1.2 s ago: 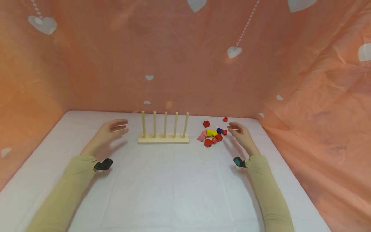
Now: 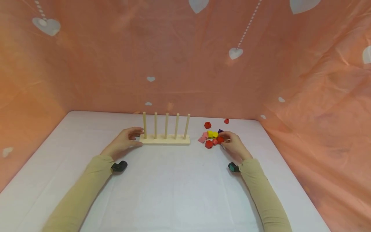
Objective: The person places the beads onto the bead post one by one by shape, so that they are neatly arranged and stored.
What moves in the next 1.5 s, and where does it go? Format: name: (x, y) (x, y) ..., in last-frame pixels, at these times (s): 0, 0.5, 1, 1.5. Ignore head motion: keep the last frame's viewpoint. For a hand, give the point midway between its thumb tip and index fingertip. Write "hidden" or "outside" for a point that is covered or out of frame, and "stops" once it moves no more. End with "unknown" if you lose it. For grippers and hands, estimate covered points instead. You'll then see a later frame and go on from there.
red square bead: (220, 139) (223, 134) (209, 117) (173, 104)
right hand: (217, 140) (220, 135) (207, 117) (171, 105)

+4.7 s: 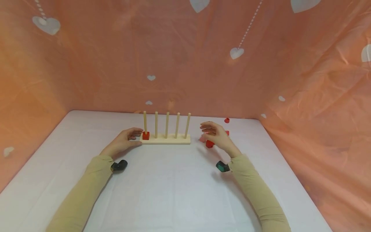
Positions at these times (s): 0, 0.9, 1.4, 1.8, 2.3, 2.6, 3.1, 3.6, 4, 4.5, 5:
dark blue square bead: hidden (221, 132) (220, 131) (220, 130) (219, 117) (206, 108) (171, 105) (150, 110) (145, 110) (145, 116) (145, 122)
right hand: (199, 130) (221, 132) (219, 133) (218, 131) (218, 118) (205, 108) (169, 106) (148, 109) (143, 110) (144, 115) (147, 121)

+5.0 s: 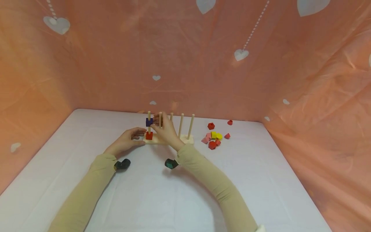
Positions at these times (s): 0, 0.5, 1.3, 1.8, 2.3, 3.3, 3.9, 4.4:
dark blue square bead: (149, 122) (149, 130) stops
right hand: (150, 120) (149, 128) (151, 132) (164, 137) (192, 130) (208, 123) (207, 126) (208, 127)

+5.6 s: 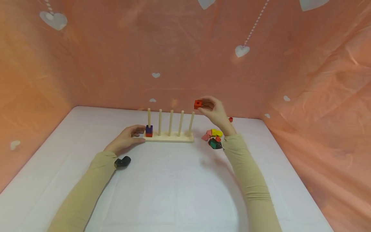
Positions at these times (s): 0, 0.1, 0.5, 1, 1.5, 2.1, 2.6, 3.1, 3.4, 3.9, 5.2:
red square bead: (198, 104) (193, 103) (169, 101) (151, 106) (148, 109) (149, 119) (150, 125) stops
right hand: (196, 104) (192, 103) (167, 101) (150, 105) (148, 109) (149, 117) (149, 124) (153, 126) (158, 129) (178, 133) (210, 139)

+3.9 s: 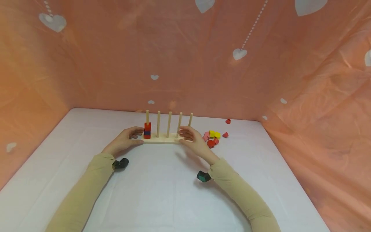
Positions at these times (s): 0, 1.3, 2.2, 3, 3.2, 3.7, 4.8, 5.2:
red hexagonal bead: (210, 144) (210, 144) (210, 144) (209, 146) (208, 146) (203, 132) (163, 110) (159, 108)
right hand: (177, 134) (209, 141) (206, 143) (204, 146) (204, 146) (200, 132) (159, 109) (154, 107)

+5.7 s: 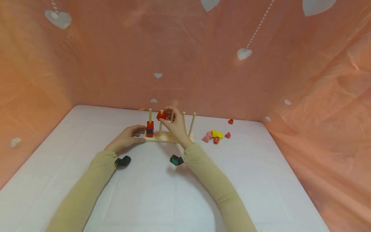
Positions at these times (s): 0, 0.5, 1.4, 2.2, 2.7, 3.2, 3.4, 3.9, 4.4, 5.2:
red hexagonal bead: (162, 116) (160, 127) (160, 133) stops
yellow bead: (220, 135) (220, 135) (220, 135) (220, 135) (220, 135) (219, 134) (219, 134) (218, 135) (218, 135) (205, 105)
right hand: (159, 114) (159, 126) (165, 133) (209, 131) (219, 132) (218, 134) (217, 135) (217, 135) (216, 135) (203, 104)

